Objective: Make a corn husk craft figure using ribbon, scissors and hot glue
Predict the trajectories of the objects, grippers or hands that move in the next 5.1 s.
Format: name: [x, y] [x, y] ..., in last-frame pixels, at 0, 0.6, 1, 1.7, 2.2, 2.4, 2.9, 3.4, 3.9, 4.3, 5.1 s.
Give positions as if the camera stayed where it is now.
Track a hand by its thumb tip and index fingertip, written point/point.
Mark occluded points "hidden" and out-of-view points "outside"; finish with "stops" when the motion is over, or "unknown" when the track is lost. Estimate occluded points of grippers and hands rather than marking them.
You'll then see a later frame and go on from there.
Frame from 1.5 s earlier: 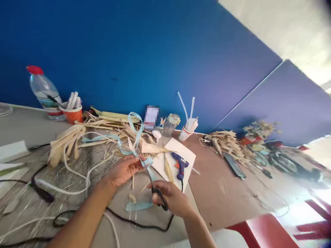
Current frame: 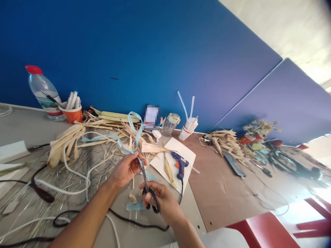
black-handled scissors: [146, 185] [144, 186] [146, 189] [145, 186] [145, 184] [146, 186] [145, 188] [146, 189] [146, 189] [146, 191] [148, 193]
small corn husk figure wrapped in blue ribbon: [132, 153] [131, 154] [130, 156] [129, 160] [130, 161] [131, 163] [131, 163] [132, 164] stops
short light blue ribbon: [140, 206] [153, 180] [155, 181] [155, 182] [155, 182] [156, 183] [157, 183] [159, 184] stops
left hand: [139, 153]/[141, 157] [138, 157]/[137, 160] [139, 160]/[137, 160] [137, 165]/[138, 165] [139, 169]/[139, 168] [140, 171]/[139, 171] [139, 171]/[138, 172] [140, 172]/[140, 174] [141, 172]/[141, 174] [140, 174]/[138, 176] [143, 173]/[141, 175]
right hand: [145, 195]/[139, 190] [142, 196]/[136, 192] [145, 197]/[137, 193] [145, 198]/[134, 193] [148, 195]/[136, 192] [151, 197]/[137, 193] [148, 200]/[134, 192] [144, 197]/[134, 187] [148, 197]/[134, 191] [151, 204]/[135, 186] [149, 202]/[133, 194]

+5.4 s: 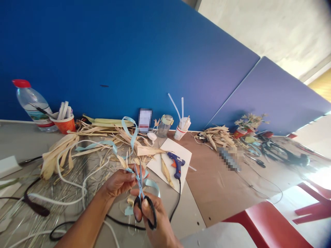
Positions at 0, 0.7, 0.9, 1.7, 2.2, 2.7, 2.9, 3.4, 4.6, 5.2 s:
black-handled scissors: [141, 194] [141, 193] [140, 196] [146, 193] [156, 171] [144, 178] stops
small corn husk figure wrapped in blue ribbon: [128, 169] [128, 170] [127, 170] [126, 171] [121, 159] [120, 157] [122, 158] [126, 161] [129, 160] [126, 156]
short light blue ribbon: [156, 186] [156, 187] [156, 186] [150, 206] stops
left hand: [138, 176]/[138, 178] [137, 176]/[137, 178] [136, 178]/[135, 181] [134, 177]/[134, 180] [131, 160]/[131, 162] [131, 157]/[129, 159] [134, 158]/[131, 161] [137, 162]/[137, 163] [140, 160]/[138, 161] [135, 157]/[133, 157]
right hand: [146, 201]/[130, 201] [145, 199]/[130, 200] [141, 203]/[129, 202] [146, 201]/[138, 196] [157, 174]/[158, 167] [149, 181]/[148, 174] [151, 173]/[146, 169] [140, 165]/[138, 167] [143, 166]/[144, 159] [185, 169]/[184, 174]

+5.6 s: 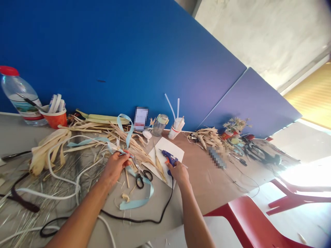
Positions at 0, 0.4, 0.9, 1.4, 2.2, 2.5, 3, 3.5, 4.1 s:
blue hot glue gun: [171, 158] [179, 154] [158, 151] [149, 160] [147, 160] [147, 160] [149, 159] [148, 160] [151, 158]
left hand: [131, 154]/[128, 153] [130, 154]/[127, 153] [128, 151]/[126, 152] stops
right hand: [168, 163]/[172, 166] [177, 158]/[178, 161] [156, 160]/[152, 157] [148, 169]/[145, 167] [145, 168]/[143, 169] [146, 168]/[144, 170] [147, 167]/[146, 169] stops

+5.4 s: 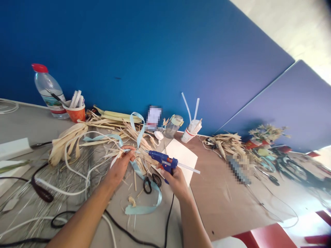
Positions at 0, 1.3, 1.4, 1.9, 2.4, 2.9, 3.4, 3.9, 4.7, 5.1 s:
blue hot glue gun: [166, 161] [187, 169] stops
small corn husk figure wrapped in blue ribbon: [127, 151] [126, 150] [126, 149] [128, 151] [130, 152] [128, 151] [130, 150] [130, 151] [137, 154] [140, 159]
left hand: [134, 151]/[133, 149] [135, 152]/[133, 150] [135, 151]/[133, 150] [137, 153]/[136, 150] [140, 153]/[138, 152] [138, 152]/[135, 154] [137, 151]/[137, 153] [135, 150]/[133, 153] [138, 152]/[138, 156] [140, 155]/[139, 159]
right hand: [161, 170]/[159, 169] [186, 168]/[188, 177] [187, 170]/[191, 181] [143, 161]/[143, 154] [143, 158]/[140, 159] [141, 159]/[137, 156] [147, 158]/[142, 158] [146, 161]/[139, 158] [148, 153]/[140, 164] [142, 164]/[141, 165]

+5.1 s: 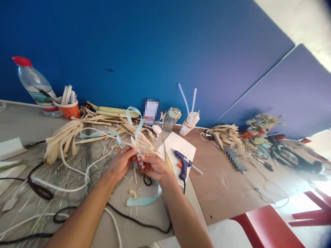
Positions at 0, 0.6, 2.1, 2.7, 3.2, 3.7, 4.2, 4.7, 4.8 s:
small corn husk figure wrapped in blue ribbon: [138, 153] [140, 152] [147, 146] stops
left hand: [139, 149]/[137, 153] [140, 149]/[137, 153] [144, 153]/[144, 154] [142, 154]/[144, 158] [142, 155]/[142, 159] [144, 159]/[144, 158] [142, 152]/[142, 156] [143, 154]/[144, 157] [144, 155]/[145, 157]
right hand: [141, 158]/[140, 159] [137, 161]/[142, 162] [145, 151]/[147, 152] [145, 153]/[147, 154] [144, 154]/[143, 155] stops

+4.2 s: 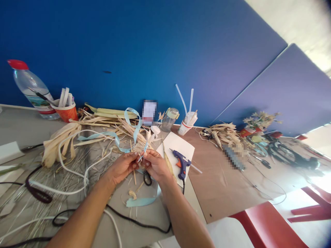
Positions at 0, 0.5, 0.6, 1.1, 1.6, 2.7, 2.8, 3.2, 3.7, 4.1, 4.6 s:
left hand: [140, 152]/[141, 157] [141, 155]/[143, 158] [142, 156]/[143, 158] [145, 161]/[142, 166] [146, 159]/[146, 160] [145, 159]/[148, 157] [146, 160]/[150, 158] [144, 154]/[145, 148] [147, 156]/[148, 152] [145, 158]/[146, 156] [145, 160]/[148, 157]
right hand: [143, 154]/[142, 155] [143, 155]/[143, 156] [143, 155]/[143, 156] [153, 150]/[146, 147] [149, 150]/[149, 151] [151, 150]/[151, 150] [151, 151]/[153, 153] [148, 149]/[149, 147] [150, 148]/[152, 153] [150, 150]/[149, 152] [149, 150]/[145, 149]

